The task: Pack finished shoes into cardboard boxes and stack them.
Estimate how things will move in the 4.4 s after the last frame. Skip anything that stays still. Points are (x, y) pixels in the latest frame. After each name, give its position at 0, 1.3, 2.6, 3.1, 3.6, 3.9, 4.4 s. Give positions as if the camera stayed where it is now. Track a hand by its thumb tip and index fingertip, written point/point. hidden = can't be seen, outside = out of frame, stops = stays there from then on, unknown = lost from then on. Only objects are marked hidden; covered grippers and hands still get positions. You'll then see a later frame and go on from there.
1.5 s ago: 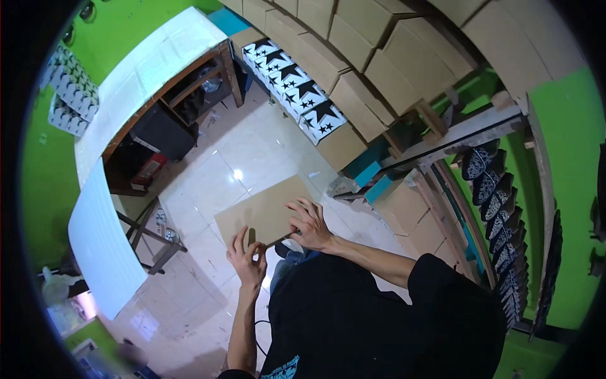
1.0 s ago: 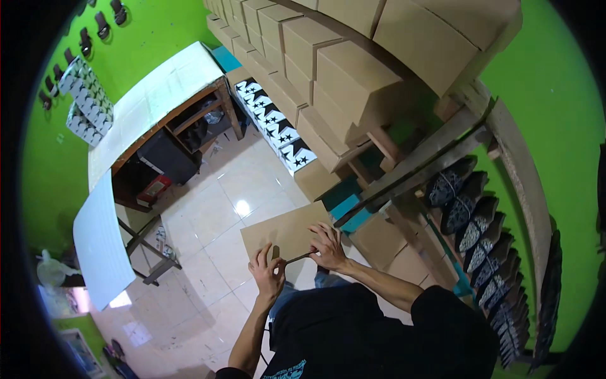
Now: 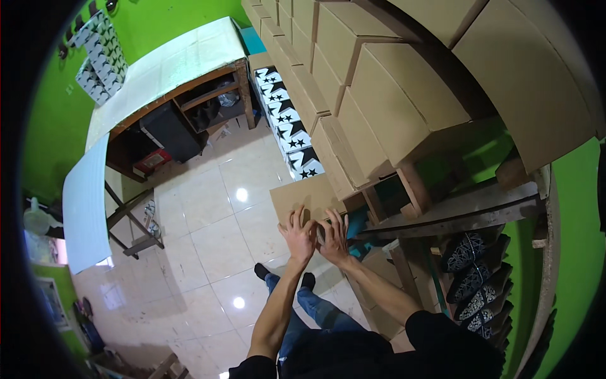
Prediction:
plain brown cardboard shoe box: (306, 200) (319, 192) (320, 193) (320, 193) hidden hidden hidden
left hand: (314, 226)/(312, 222) (304, 213)/(317, 196) (180, 226)/(159, 203) (116, 160)/(100, 142) (81, 100)/(70, 87) (78, 74)/(70, 60) unknown
right hand: (314, 236)/(320, 218) (316, 220)/(321, 208) (188, 208)/(186, 185) (131, 141)/(127, 121) (97, 69)/(94, 55) (90, 51)/(86, 39) (87, 38)/(84, 29)

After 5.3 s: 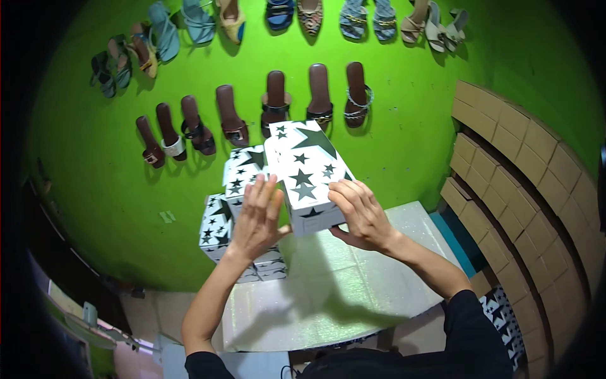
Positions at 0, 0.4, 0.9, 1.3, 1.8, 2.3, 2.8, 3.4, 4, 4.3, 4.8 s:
white shoe box with black stars: (307, 174) (395, 204) (407, 261) (403, 269) (406, 277) (406, 277) (406, 277) (405, 277) (411, 268) (405, 277) (408, 276)
left hand: (294, 226)/(279, 189) (360, 223)/(375, 187) (402, 282)/(407, 256) (396, 289)/(400, 274) (404, 322)/(392, 309) (413, 330)/(392, 313) (407, 326)/(394, 309) (402, 299)/(393, 280) (397, 274)/(393, 260) (385, 285)/(379, 265) (381, 294)/(371, 272)
right hand: (336, 223)/(332, 190) (432, 240)/(439, 203) (417, 274)/(415, 252) (415, 280)/(410, 269) (410, 317)/(409, 298) (409, 331)/(409, 304) (415, 317)/(415, 299) (419, 289)/(416, 273) (413, 241)/(415, 224) (413, 266)/(410, 253) (426, 271)/(424, 254)

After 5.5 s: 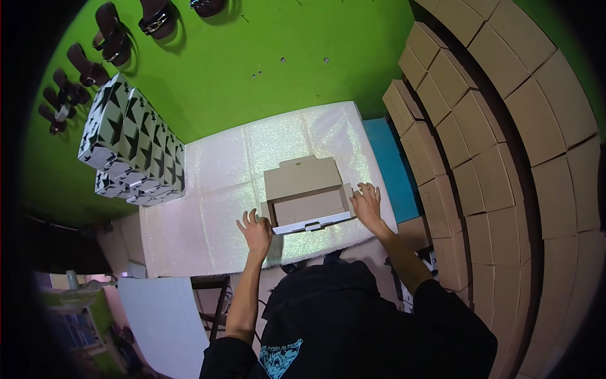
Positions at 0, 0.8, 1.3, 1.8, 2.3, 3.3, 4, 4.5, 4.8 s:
white shoe box with black stars: (309, 208) (313, 228) stops
left hand: (268, 225)/(264, 222) (293, 256)/(273, 238) (292, 258)/(266, 237) (305, 251)/(289, 227) (284, 256)/(262, 235) (286, 261)/(276, 231) (283, 249)/(266, 222) (284, 250)/(264, 229) (284, 247)/(265, 230)
right hand: (350, 200)/(355, 194) (344, 242)/(355, 214) (350, 236)/(363, 212) (320, 256)/(318, 239) (332, 241)/(335, 224) (351, 243)/(353, 218) (330, 207)/(333, 194) (301, 168)/(311, 170) (314, 198)/(320, 192)

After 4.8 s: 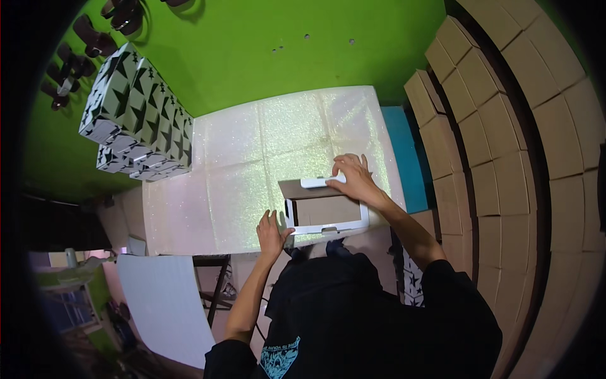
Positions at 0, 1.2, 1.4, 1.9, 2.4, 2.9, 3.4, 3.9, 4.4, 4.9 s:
white shoe box with black stars: (326, 209) (326, 209) (326, 208) (326, 208) (327, 209) (327, 208) (328, 208) (326, 207) (327, 209) (350, 179)
left hand: (293, 230)/(274, 211) (312, 229)/(313, 212) (315, 226)/(315, 209) (314, 226)/(313, 205) (323, 237)/(316, 198) unknown
right hand: (330, 182)/(336, 177) (333, 229)/(336, 224) (332, 230)/(335, 223) (331, 234)/(330, 214) (340, 240)/(343, 198) (329, 238)/(339, 203) (329, 231)/(338, 200) (329, 228)/(337, 201) (341, 226)/(334, 189) (340, 231)/(344, 201)

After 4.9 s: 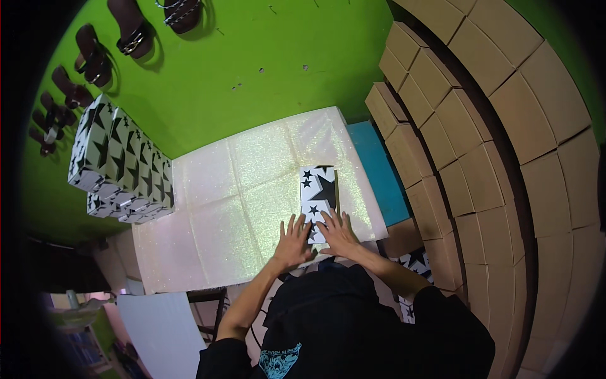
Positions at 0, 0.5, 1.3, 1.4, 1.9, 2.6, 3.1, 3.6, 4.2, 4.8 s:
white shoe box with black stars: (319, 201) (330, 158) (319, 122) (318, 122) (320, 127) stops
white shoe box with black stars: (91, 142) (91, 142) (91, 142) (91, 142) (91, 142) (92, 135) (83, 140) (137, 140) (250, 185) (281, 234)
left hand: (309, 252)/(308, 223) (323, 201)/(328, 186) (320, 168)/(320, 147) (316, 174)/(314, 149) (196, 179)/(181, 156) (106, 183)/(75, 157) (94, 175)/(71, 147) (128, 187)/(79, 148) (246, 211)/(235, 177) (275, 257)/(270, 245)
right hand: (321, 252)/(320, 222) (336, 201)/(333, 181) (332, 162)/(325, 139) (328, 167)/(321, 141) (226, 168)/(218, 143) (89, 160)/(78, 133) (98, 174)/(67, 147) (171, 186)/(121, 150) (284, 213)/(264, 163) (297, 261)/(290, 240)

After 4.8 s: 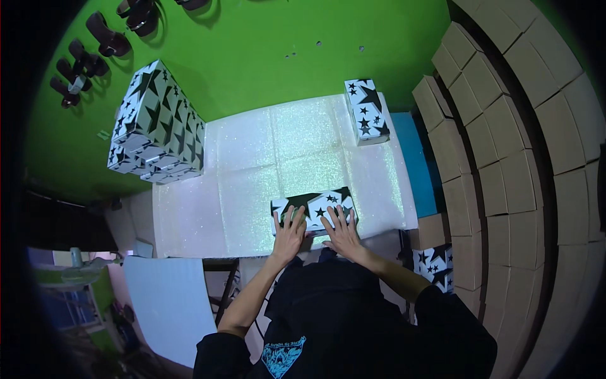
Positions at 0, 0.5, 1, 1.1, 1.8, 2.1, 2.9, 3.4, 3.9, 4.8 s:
left hand: (305, 233)/(302, 221) (291, 188)/(278, 165) (287, 221)/(282, 205) (285, 223)/(281, 204) (279, 232)/(273, 230) (288, 239)/(275, 228) (284, 228)/(268, 209) (278, 234)/(269, 212) (303, 245)/(300, 228) (309, 237)/(307, 233)
right hand: (325, 241)/(323, 218) (316, 225)/(320, 205) (338, 214)/(330, 196) (349, 214)/(344, 196) (354, 218)/(361, 210) (351, 224)/(359, 210) (350, 215)/(358, 194) (353, 215)/(357, 195) (341, 235)/(345, 213) (323, 236)/(322, 233)

